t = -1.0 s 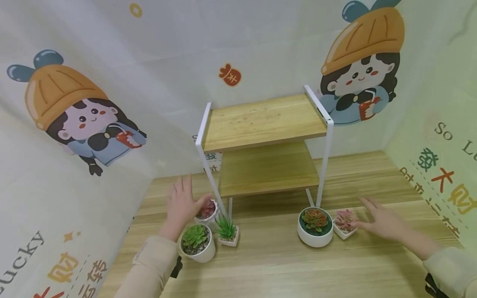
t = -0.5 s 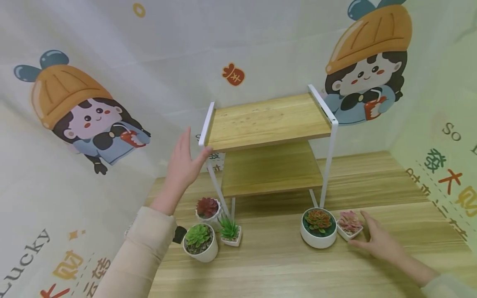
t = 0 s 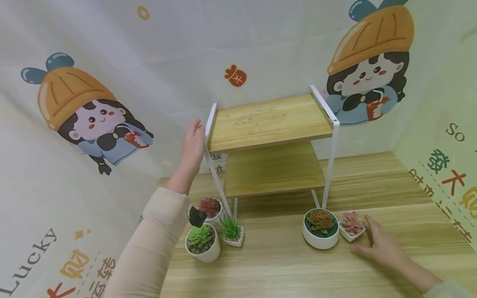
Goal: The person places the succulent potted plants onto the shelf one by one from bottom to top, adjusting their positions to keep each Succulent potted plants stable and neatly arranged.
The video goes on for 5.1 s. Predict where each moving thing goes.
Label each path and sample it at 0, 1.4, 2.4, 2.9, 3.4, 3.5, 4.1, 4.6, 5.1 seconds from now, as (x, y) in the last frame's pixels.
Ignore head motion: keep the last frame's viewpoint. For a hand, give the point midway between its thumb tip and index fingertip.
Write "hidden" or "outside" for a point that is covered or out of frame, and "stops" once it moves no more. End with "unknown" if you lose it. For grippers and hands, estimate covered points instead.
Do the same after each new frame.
pink succulent in square white pot: (352, 226) (352, 226) (353, 226) (354, 231) (353, 226) (351, 225) (316, 210) (286, 191) (263, 183)
right hand: (344, 225) (340, 223) (342, 224) (345, 228) (344, 224) (342, 222) (310, 206) (283, 188) (262, 180)

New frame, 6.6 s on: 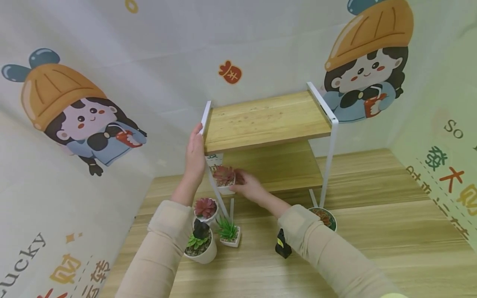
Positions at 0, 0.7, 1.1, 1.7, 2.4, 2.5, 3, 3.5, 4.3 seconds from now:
red-green succulent in round white bowl: (323, 220) (323, 220) (323, 220) (323, 220) (320, 228) (320, 228) (318, 228) (318, 228) (312, 229)
right hand: (226, 176) (250, 181) (283, 199) (316, 214) (313, 219) (312, 219) (310, 220) (310, 219) (306, 221)

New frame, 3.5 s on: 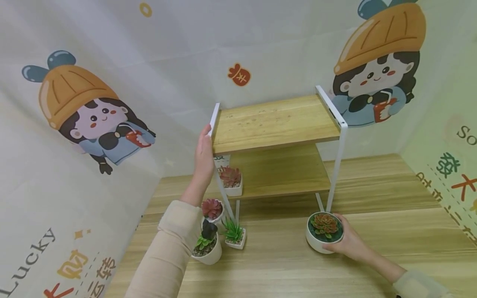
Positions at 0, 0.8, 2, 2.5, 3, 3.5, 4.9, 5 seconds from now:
red-green succulent in round white bowl: (325, 232) (320, 232) (279, 187) (266, 179) (264, 177) stops
right hand: (316, 223) (312, 224) (275, 180) (260, 174) (260, 170) (258, 169) (250, 218) (248, 220)

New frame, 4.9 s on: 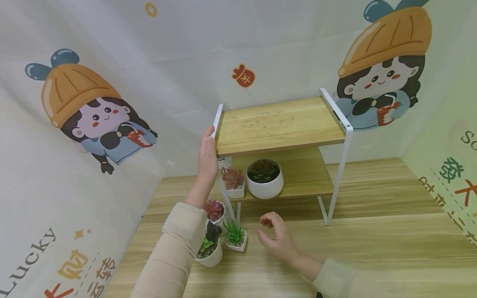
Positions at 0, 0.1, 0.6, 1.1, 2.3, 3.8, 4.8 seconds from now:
spiky green succulent in square white pot: (236, 237) (236, 237) (236, 237) (235, 237) (252, 244) (304, 212) (299, 177)
right hand: (252, 220) (250, 222) (239, 231) (233, 233) (248, 240) (298, 210) (296, 175)

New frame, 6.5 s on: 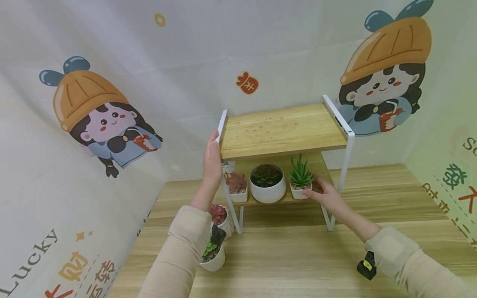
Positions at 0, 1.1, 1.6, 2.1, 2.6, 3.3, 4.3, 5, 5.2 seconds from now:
left hand: (212, 136) (212, 136) (212, 136) (212, 136) (196, 152) (190, 233) (207, 244) stops
right hand: (297, 178) (333, 125) (325, 127) stops

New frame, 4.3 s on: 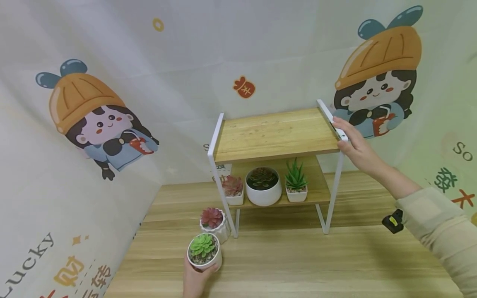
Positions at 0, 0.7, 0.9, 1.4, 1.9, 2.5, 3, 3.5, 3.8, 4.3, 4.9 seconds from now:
light green succulent in tall white pot: (204, 252) (205, 252) (206, 251) (212, 242) (215, 216) (222, 169) (232, 141) (237, 134) (236, 132) stops
left hand: (203, 248) (203, 247) (204, 247) (208, 238) (210, 212) (215, 170) (224, 141) (226, 132) (226, 132) (225, 129) (224, 129)

